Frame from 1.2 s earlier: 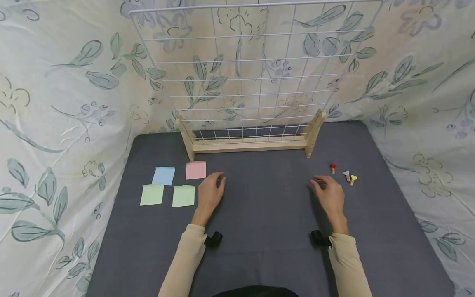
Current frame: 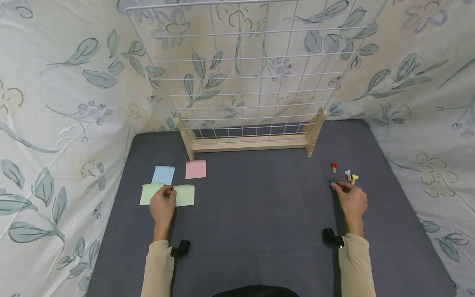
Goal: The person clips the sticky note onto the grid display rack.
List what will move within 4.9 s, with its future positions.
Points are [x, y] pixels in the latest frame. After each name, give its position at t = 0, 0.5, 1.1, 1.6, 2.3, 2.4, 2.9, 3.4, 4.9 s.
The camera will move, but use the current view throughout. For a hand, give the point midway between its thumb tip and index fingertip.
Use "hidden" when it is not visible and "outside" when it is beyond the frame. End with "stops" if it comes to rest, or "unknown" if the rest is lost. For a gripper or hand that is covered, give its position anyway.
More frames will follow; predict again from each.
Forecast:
light green sticky note: [184, 196] [184, 196] [186, 196] [192, 190] [205, 179] [205, 178] [209, 173] [207, 168] [200, 152]
wooden clip with green heart: [332, 183] [332, 183] [329, 184] [328, 179] [308, 167] [307, 166] [298, 159] [290, 150] [271, 124]
left hand: [173, 189] [177, 187] [175, 190] [180, 188] [192, 175] [193, 174] [197, 166] [196, 161] [190, 141]
right hand: [339, 184] [339, 180] [334, 183] [333, 177] [312, 166] [310, 165] [299, 159] [292, 149] [272, 122]

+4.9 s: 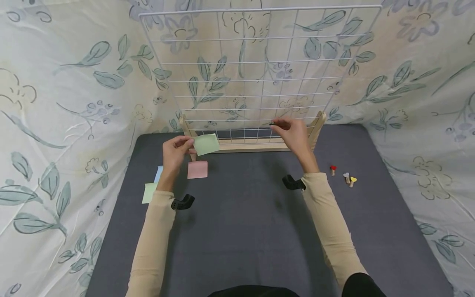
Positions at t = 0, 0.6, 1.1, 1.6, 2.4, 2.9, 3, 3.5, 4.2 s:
light green sticky note: [206, 144] [204, 134] [202, 126] [202, 118] [199, 94] [194, 75] [193, 71] [185, 54] [183, 40]
wooden clip with green heart: [272, 125] [265, 112] [259, 106] [249, 96] [238, 76] [225, 57] [223, 53] [209, 34] outside
left hand: [195, 139] [191, 128] [189, 119] [187, 109] [184, 85] [177, 66] [176, 62] [169, 42] [166, 26]
right hand: [273, 123] [266, 111] [260, 105] [249, 93] [239, 73] [226, 54] [223, 49] [208, 29] outside

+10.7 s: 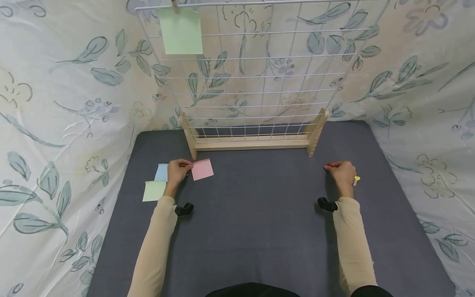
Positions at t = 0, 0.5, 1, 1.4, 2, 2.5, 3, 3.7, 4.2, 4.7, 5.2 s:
pink sticky note: [202, 169] [206, 167] [215, 164] [222, 159] [226, 147] [230, 135] [234, 121] [239, 92] [240, 66] [234, 40] [232, 34]
wooden clip with red heart: [327, 167] [321, 158] [304, 154] [291, 148] [280, 132] [273, 120] [266, 103] [263, 74] [265, 34] outside outside
left hand: [193, 165] [197, 163] [206, 158] [213, 153] [217, 140] [221, 125] [224, 111] [227, 80] [225, 52] [218, 24] [217, 18]
right hand: [332, 167] [323, 157] [305, 154] [292, 147] [281, 132] [274, 117] [267, 100] [264, 69] [264, 29] outside outside

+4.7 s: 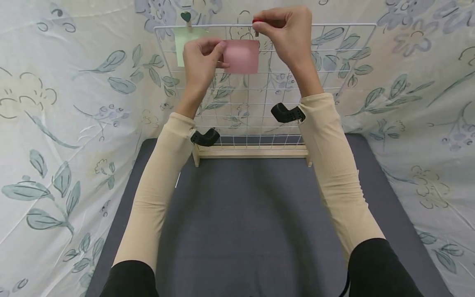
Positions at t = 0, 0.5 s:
wooden clip with red heart: [256, 25] [243, 13]
right hand: [256, 18] [243, 5]

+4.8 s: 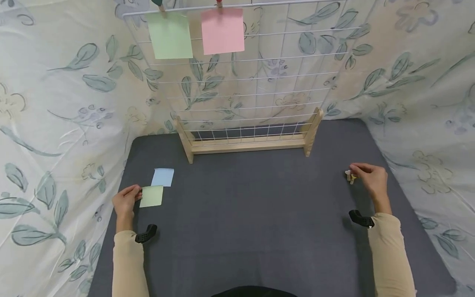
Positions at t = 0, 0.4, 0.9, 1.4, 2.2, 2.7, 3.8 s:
light green sticky note: [151, 196] [152, 196] [152, 194] [157, 190] [174, 180] [193, 174] [225, 151]
wooden clip with yellow heart: [353, 177] [352, 177] [351, 176] [356, 175] [343, 160] [331, 155] [308, 138]
left hand: [139, 186] [142, 188] [142, 190] [146, 190] [164, 179] [184, 170] [217, 143]
right hand: [356, 165] [361, 176] [357, 176] [361, 173] [346, 158] [331, 152] [309, 134]

